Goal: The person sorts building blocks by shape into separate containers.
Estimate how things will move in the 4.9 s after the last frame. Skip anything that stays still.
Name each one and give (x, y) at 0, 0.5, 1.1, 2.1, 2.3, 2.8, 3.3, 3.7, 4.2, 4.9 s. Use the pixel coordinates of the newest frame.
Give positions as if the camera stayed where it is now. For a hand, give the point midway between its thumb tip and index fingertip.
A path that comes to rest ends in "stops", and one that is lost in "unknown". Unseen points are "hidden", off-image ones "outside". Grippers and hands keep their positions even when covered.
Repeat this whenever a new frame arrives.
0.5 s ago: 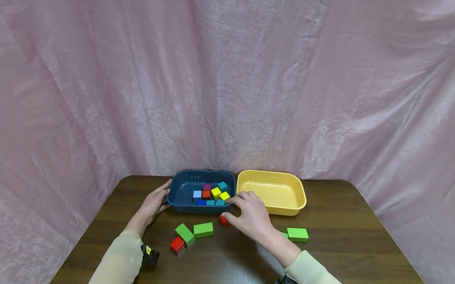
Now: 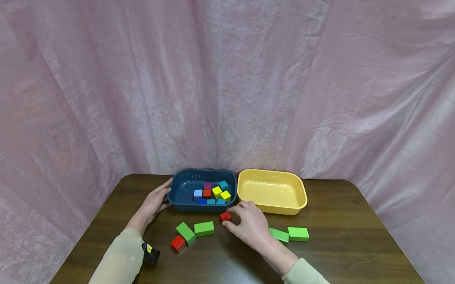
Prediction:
red cube: (225, 218) (225, 218) (225, 217) (226, 217) (227, 217) (226, 216) (226, 214) (228, 206) (229, 195) (222, 184)
right hand: (223, 217) (226, 220) (226, 220) (229, 219) (229, 219) (229, 218) (228, 215) (230, 208) (231, 196) (225, 184)

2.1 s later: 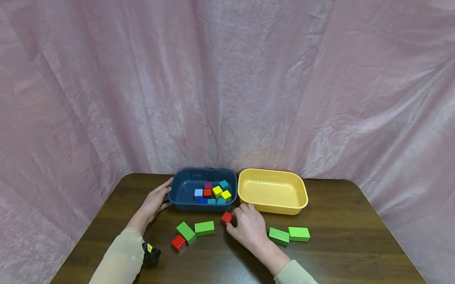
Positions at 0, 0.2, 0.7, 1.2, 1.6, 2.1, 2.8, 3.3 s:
red cube: (227, 218) (227, 218) (227, 217) (226, 215) (228, 207) (230, 196) (222, 184) (214, 181)
right hand: (229, 219) (229, 219) (229, 218) (229, 215) (231, 208) (232, 197) (225, 184) (216, 180)

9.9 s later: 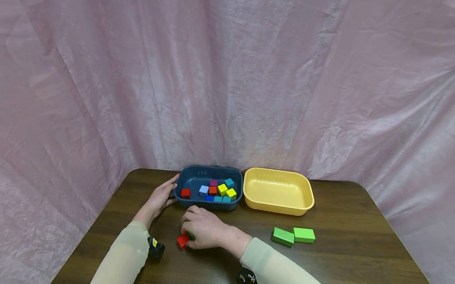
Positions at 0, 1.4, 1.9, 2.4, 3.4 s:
red cube: (183, 241) (190, 217) (196, 207) (201, 190) (203, 185)
right hand: (184, 239) (192, 216) (196, 206) (202, 190) (203, 183)

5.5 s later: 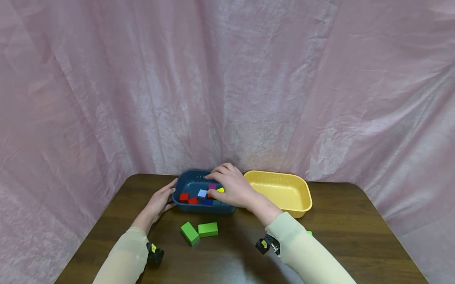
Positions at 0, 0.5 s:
right hand: (205, 185) (225, 190)

